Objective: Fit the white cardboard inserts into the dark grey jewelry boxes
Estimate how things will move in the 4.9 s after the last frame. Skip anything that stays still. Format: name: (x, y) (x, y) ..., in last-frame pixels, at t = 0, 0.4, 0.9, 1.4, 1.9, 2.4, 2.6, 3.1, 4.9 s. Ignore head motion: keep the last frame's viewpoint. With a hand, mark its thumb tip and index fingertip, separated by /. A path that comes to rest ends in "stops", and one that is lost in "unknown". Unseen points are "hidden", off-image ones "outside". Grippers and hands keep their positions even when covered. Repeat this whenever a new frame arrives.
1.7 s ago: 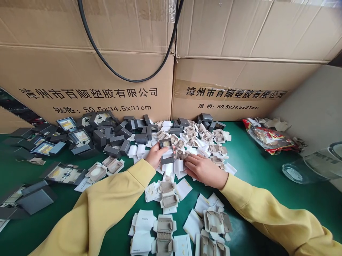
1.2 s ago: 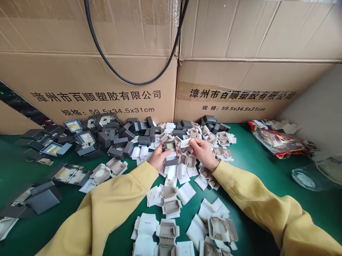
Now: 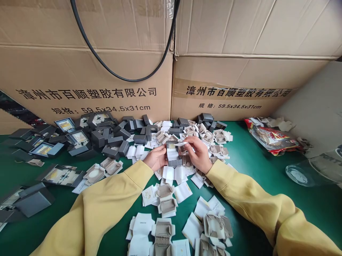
dark grey hinged jewelry box: (174, 154) (177, 156) (178, 156) (178, 156) (179, 159) (173, 151) stops
white cardboard insert: (179, 144) (176, 146) (177, 147) (177, 146) (179, 149) (172, 149) stops
left hand: (168, 149)/(174, 145) (171, 150)/(175, 147) (171, 152)/(175, 145) (172, 152)/(176, 145) (174, 156)/(178, 148) (167, 147)/(171, 140) (167, 147)/(170, 140) (168, 147)/(172, 140) (169, 144)/(170, 137)
right hand: (187, 145)/(184, 144) (183, 152)/(178, 149) (181, 153)/(176, 151) (181, 151)/(178, 147) (182, 150)/(181, 146) (177, 163)/(174, 156) (172, 169)/(170, 159) (173, 167)/(170, 160) unknown

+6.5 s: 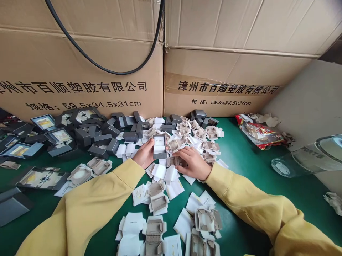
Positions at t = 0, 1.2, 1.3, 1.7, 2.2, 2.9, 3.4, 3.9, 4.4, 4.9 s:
dark grey hinged jewelry box: (160, 146) (152, 161) (154, 163) (155, 164) (155, 163) (152, 161) (157, 162) (158, 162) (155, 153) (165, 151)
white cardboard insert: (159, 147) (152, 162) (154, 163) (155, 165) (154, 164) (152, 161) (156, 163) (157, 164) (155, 154) (162, 149)
white cardboard insert: (177, 161) (180, 153) (179, 156) (182, 158) (180, 155) (176, 151) (176, 152) (177, 153) (180, 145) (184, 142)
left hand: (155, 139)/(163, 138) (156, 145)/(172, 151) (157, 147)/(173, 153) (160, 151)/(171, 158) (158, 150)/(169, 156) (156, 147)/(167, 153) (160, 149)/(169, 155) (161, 150)/(171, 156) (154, 139)/(166, 142) (159, 146)/(163, 138)
right hand: (176, 167)/(173, 156) (186, 151)/(184, 149) (183, 153)/(182, 153) (183, 149)/(183, 157) (188, 145)/(183, 149) (178, 158)/(178, 145) (181, 159)/(177, 145) (179, 160)/(176, 146) (181, 153)/(180, 142) (184, 150)/(184, 140)

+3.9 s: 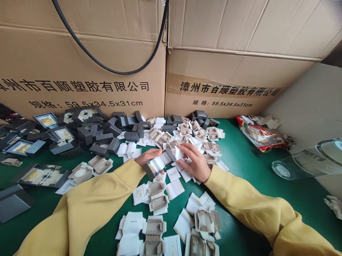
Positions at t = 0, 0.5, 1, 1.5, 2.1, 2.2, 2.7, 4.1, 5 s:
dark grey hinged jewelry box: (159, 162) (156, 153) (167, 151) (168, 150) (168, 150) (169, 150) (169, 151) (164, 149) (165, 150)
white cardboard insert: (158, 164) (156, 154) (163, 150) hidden hidden hidden hidden hidden hidden
white cardboard insert: (178, 153) (181, 145) (185, 142) (187, 142) (182, 147) (182, 148) (176, 150) (167, 151) (169, 152)
left hand: (163, 150)/(172, 156) (155, 139)/(167, 142) (160, 146)/(165, 138) (166, 153)/(163, 139) (168, 156)/(166, 140) (169, 156)/(167, 140) (169, 158)/(168, 140) (162, 148)/(161, 135) (163, 149)/(163, 136)
right hand: (180, 160)/(177, 147) (182, 154)/(181, 142) (185, 150)/(185, 140) (187, 148)/(187, 139) (182, 156)/(182, 143) (182, 156)/(181, 143) (178, 158)/(177, 143) (187, 151)/(189, 163) (186, 151)/(197, 158)

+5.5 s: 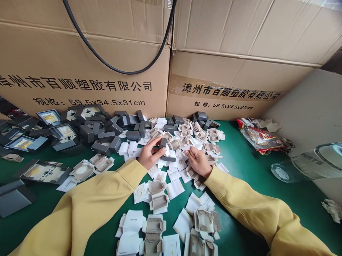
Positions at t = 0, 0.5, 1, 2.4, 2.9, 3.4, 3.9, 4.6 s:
left hand: (165, 148)/(165, 136) (165, 148)/(165, 136) (166, 149)/(165, 137) (163, 149)/(163, 148) (161, 150)/(161, 149) (158, 149)/(156, 133) (156, 149)/(159, 138) (153, 152)/(153, 156)
right hand: (186, 151)/(196, 158) (191, 153)/(190, 161) (194, 158)/(188, 160) (175, 159)/(173, 149) stops

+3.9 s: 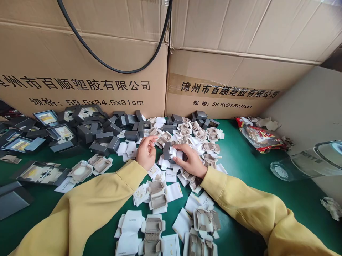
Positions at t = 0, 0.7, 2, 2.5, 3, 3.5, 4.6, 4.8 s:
left hand: (154, 149)/(158, 138) (152, 152)/(151, 156) (170, 158)/(172, 142) (169, 156)/(169, 140) (170, 157)/(171, 142) stops
right hand: (175, 158)/(173, 149) (175, 158)/(173, 149) (176, 158)/(174, 149) (176, 158)/(174, 153) (174, 161)/(173, 157) (174, 163)/(172, 162) stops

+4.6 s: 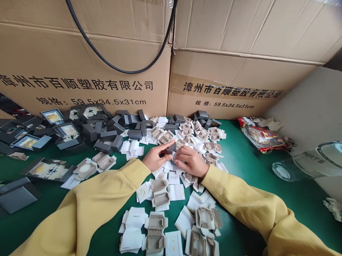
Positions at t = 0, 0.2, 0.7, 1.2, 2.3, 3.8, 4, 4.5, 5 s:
left hand: (173, 156)/(174, 141) (172, 155)/(174, 142) (172, 162)/(180, 151) (174, 159)/(175, 141) (172, 154)/(170, 159) (173, 154)/(177, 153) (172, 152)/(176, 151) (172, 152)/(175, 145) (173, 157)/(173, 140)
right hand: (176, 162)/(174, 163) (180, 160)/(174, 161) (179, 153)/(177, 154) (180, 152)/(177, 155) (174, 176)/(172, 159) (173, 174)/(171, 161) (173, 172)/(171, 159) (181, 159)/(176, 155) (178, 154)/(176, 149)

